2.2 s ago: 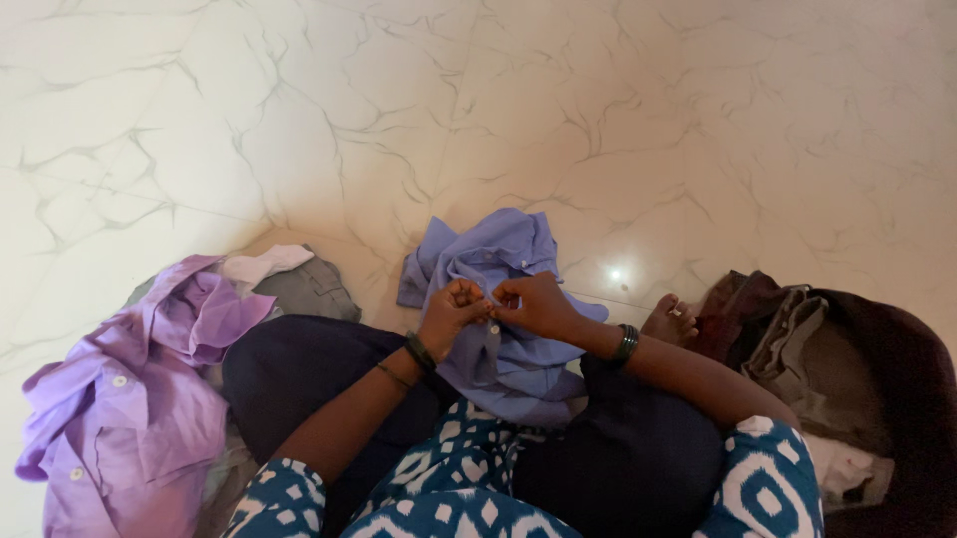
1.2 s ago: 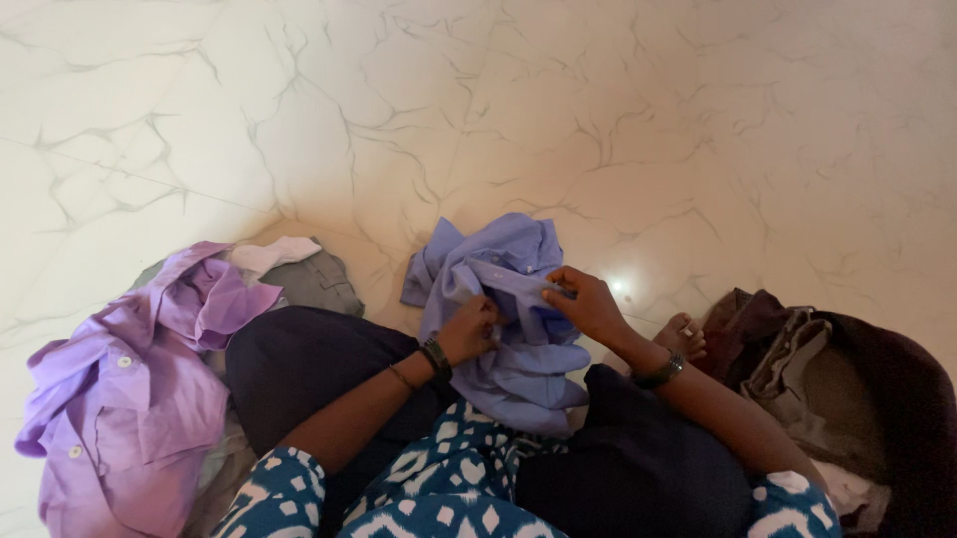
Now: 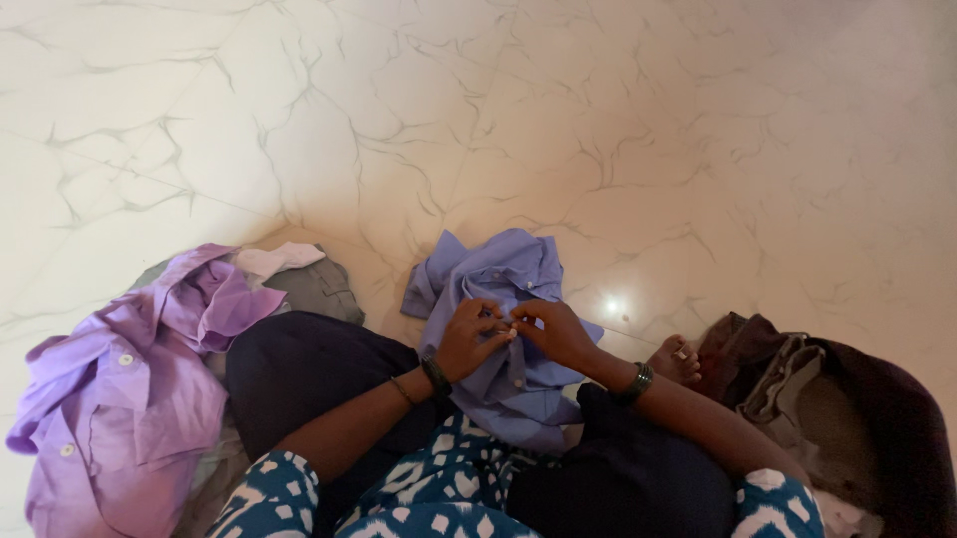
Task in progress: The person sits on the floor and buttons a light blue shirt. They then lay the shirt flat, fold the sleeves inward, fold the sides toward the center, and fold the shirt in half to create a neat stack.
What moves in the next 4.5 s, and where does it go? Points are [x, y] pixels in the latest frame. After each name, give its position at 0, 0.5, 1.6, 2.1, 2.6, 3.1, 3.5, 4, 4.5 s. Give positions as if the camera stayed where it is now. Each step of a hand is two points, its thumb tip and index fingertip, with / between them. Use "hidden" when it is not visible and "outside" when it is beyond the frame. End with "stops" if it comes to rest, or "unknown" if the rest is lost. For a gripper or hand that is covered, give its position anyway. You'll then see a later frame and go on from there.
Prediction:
left hand: [508, 340]/[506, 331] [504, 334]/[499, 326] [503, 339]/[505, 312] [504, 336]/[497, 328] [501, 332]/[493, 324] [499, 333]/[495, 326] [497, 335]/[491, 330] [497, 339]/[486, 336] [500, 329]/[492, 328]
right hand: [515, 327]/[515, 315] [517, 328]/[518, 317] [510, 336]/[511, 332] [510, 334]/[506, 339] [509, 342]/[502, 328] [512, 330]/[508, 322] [509, 335]/[508, 327] [509, 334]/[506, 322] [505, 331]/[514, 325]

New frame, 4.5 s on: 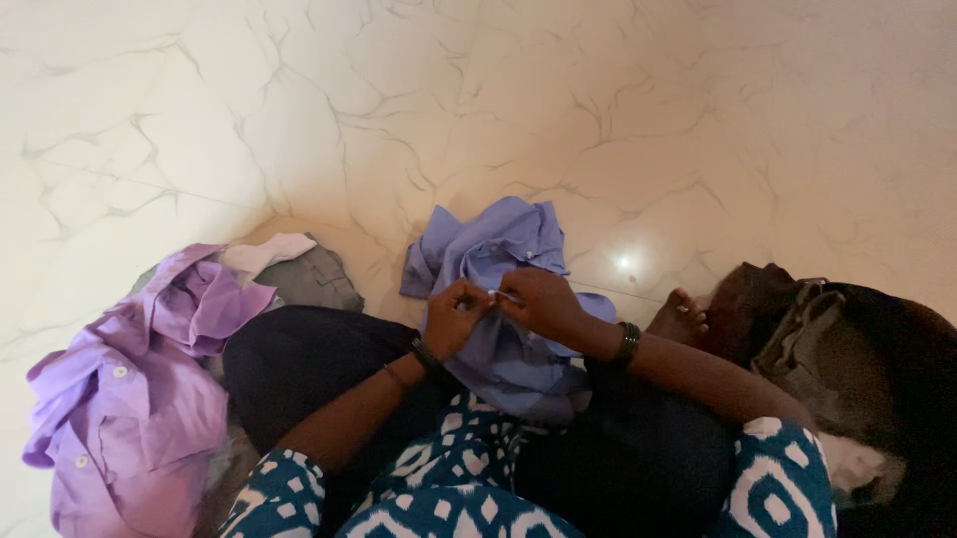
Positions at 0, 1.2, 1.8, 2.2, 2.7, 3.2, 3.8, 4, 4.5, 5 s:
left hand: [493, 300]/[486, 299] [484, 296]/[489, 289] [494, 284]/[489, 275] [490, 289]/[485, 286] [443, 242]/[454, 237] [456, 262]/[466, 259] [466, 282]/[471, 269] [470, 295]/[476, 282] [457, 263]/[456, 257] [466, 269]/[455, 254]
right hand: [499, 301]/[508, 294] [500, 286]/[500, 286] [511, 209]/[506, 215] [480, 229]/[476, 230] [507, 276]/[512, 259] [492, 275]/[515, 246] [500, 278]/[517, 251] [487, 275]/[508, 249] [519, 252]/[519, 245] [509, 272]/[501, 251]

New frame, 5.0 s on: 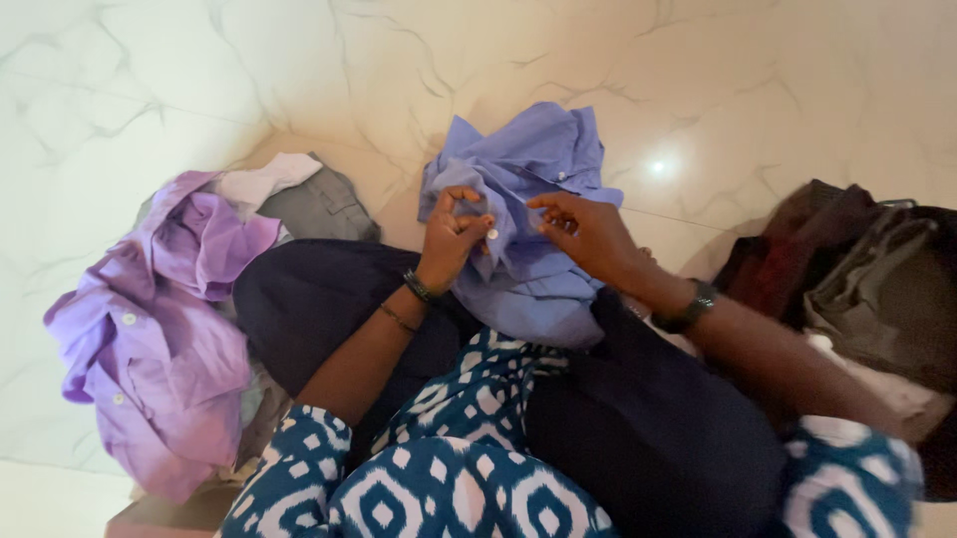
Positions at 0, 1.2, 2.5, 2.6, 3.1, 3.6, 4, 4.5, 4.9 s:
light blue shirt: [516, 220] [511, 196] [507, 194] [511, 195] [509, 210] [508, 213] [506, 212] [499, 210] [510, 214]
left hand: [489, 219]/[476, 200] [490, 228]/[493, 211] [500, 227]/[494, 223] [497, 225]/[490, 223] [448, 183]/[454, 185] [480, 212]/[460, 202] [491, 241]/[469, 223] [507, 278]/[492, 271] [495, 258]/[476, 250]
right hand: [540, 226]/[530, 200] [515, 227]/[524, 202] [506, 228]/[532, 195] [507, 229]/[535, 193] [533, 215]/[549, 192] [536, 206]/[535, 202] [521, 211]/[539, 195] [523, 223]/[522, 195] [559, 197]/[557, 187]

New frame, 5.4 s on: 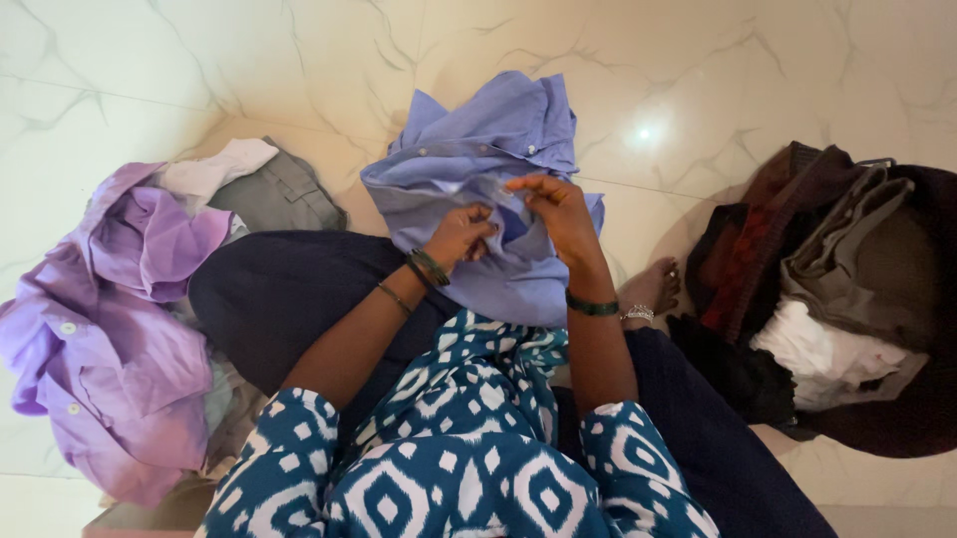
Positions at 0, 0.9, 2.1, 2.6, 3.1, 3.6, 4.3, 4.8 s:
left hand: [496, 226]/[497, 221] [492, 221]/[489, 218] [467, 205]/[462, 201] [481, 216]/[477, 208] [508, 253]/[508, 217] [496, 223]/[483, 206] [487, 218]/[471, 203] [494, 231]/[498, 215]
right hand: [526, 202]/[514, 187] [503, 215]/[504, 191] [533, 202]/[529, 181] [539, 224]/[558, 223] [580, 183]/[579, 169] [519, 211]/[525, 182] [515, 215]/[514, 188] [508, 225]/[522, 170]

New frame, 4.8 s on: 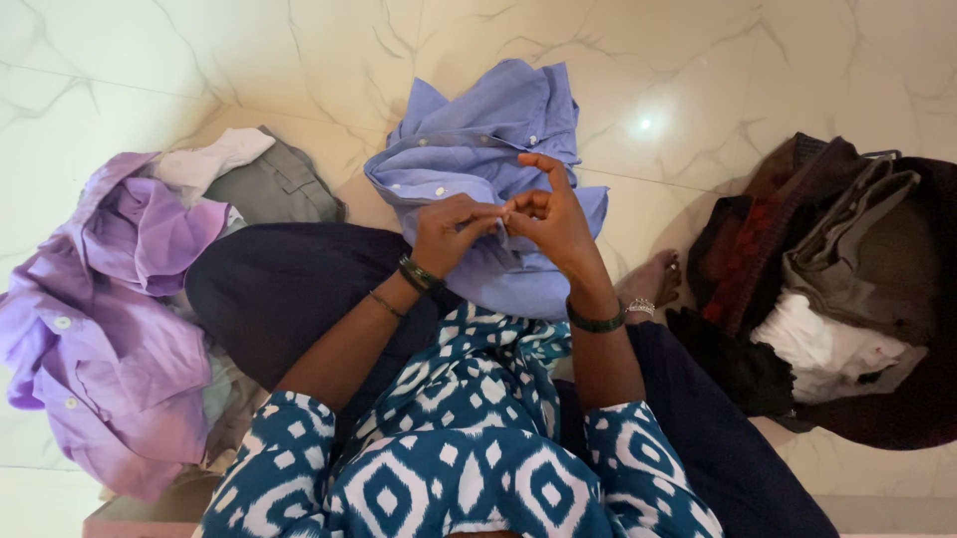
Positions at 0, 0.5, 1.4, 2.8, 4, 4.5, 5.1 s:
light blue shirt: [490, 178] [488, 182] [483, 172] [496, 189] [526, 216] [504, 225] [525, 215]
left hand: [494, 223]/[498, 207] [489, 230]/[498, 219] [475, 195]/[478, 209] [467, 252]/[447, 199] [504, 269]/[513, 279] [485, 184]/[473, 156] [456, 134]/[439, 99]
right hand: [508, 217]/[523, 161] [514, 209]/[527, 156] [493, 198]/[510, 157] [544, 205]/[548, 183] [683, 227]/[657, 248] [537, 225]/[582, 187] [607, 191]/[612, 146]

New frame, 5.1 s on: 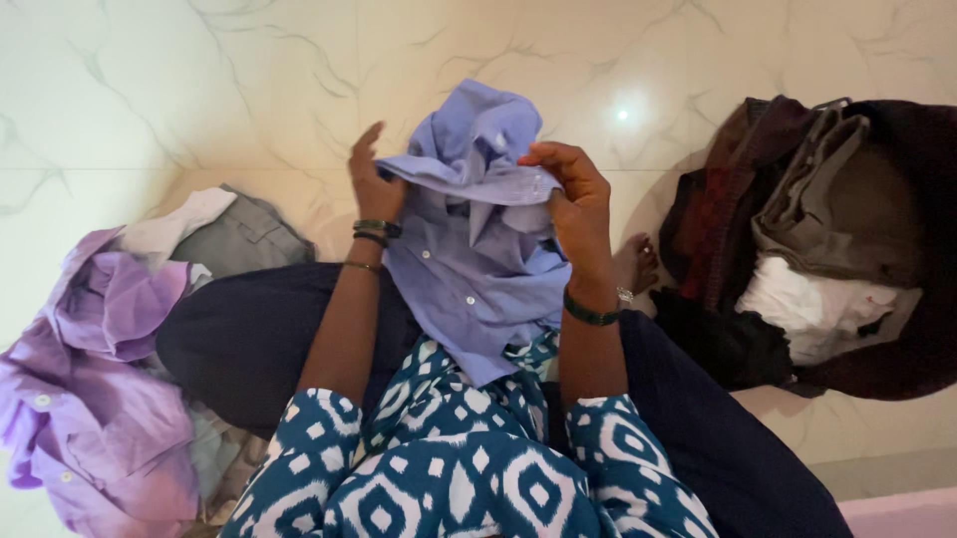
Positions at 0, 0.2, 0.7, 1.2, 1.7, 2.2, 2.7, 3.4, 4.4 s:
light blue shirt: [478, 227] [486, 227] [484, 236] [481, 241] [485, 236] [493, 236] [495, 240] [474, 238] [495, 235]
left hand: [405, 160]/[380, 131] [449, 198]/[450, 189] [463, 308]/[460, 294] [457, 182]/[466, 185] [469, 196]/[463, 179] [452, 171]/[450, 176] [393, 153]/[421, 154] [338, 133]/[357, 136] [445, 188]/[436, 166]
right hand: [545, 192]/[536, 149] [573, 166]/[610, 113] [575, 174]/[585, 195] [532, 170]/[516, 167] [563, 220]/[540, 216] [583, 171]/[577, 162] [634, 150]/[610, 152] [547, 217]/[571, 186] [583, 153]/[586, 139]

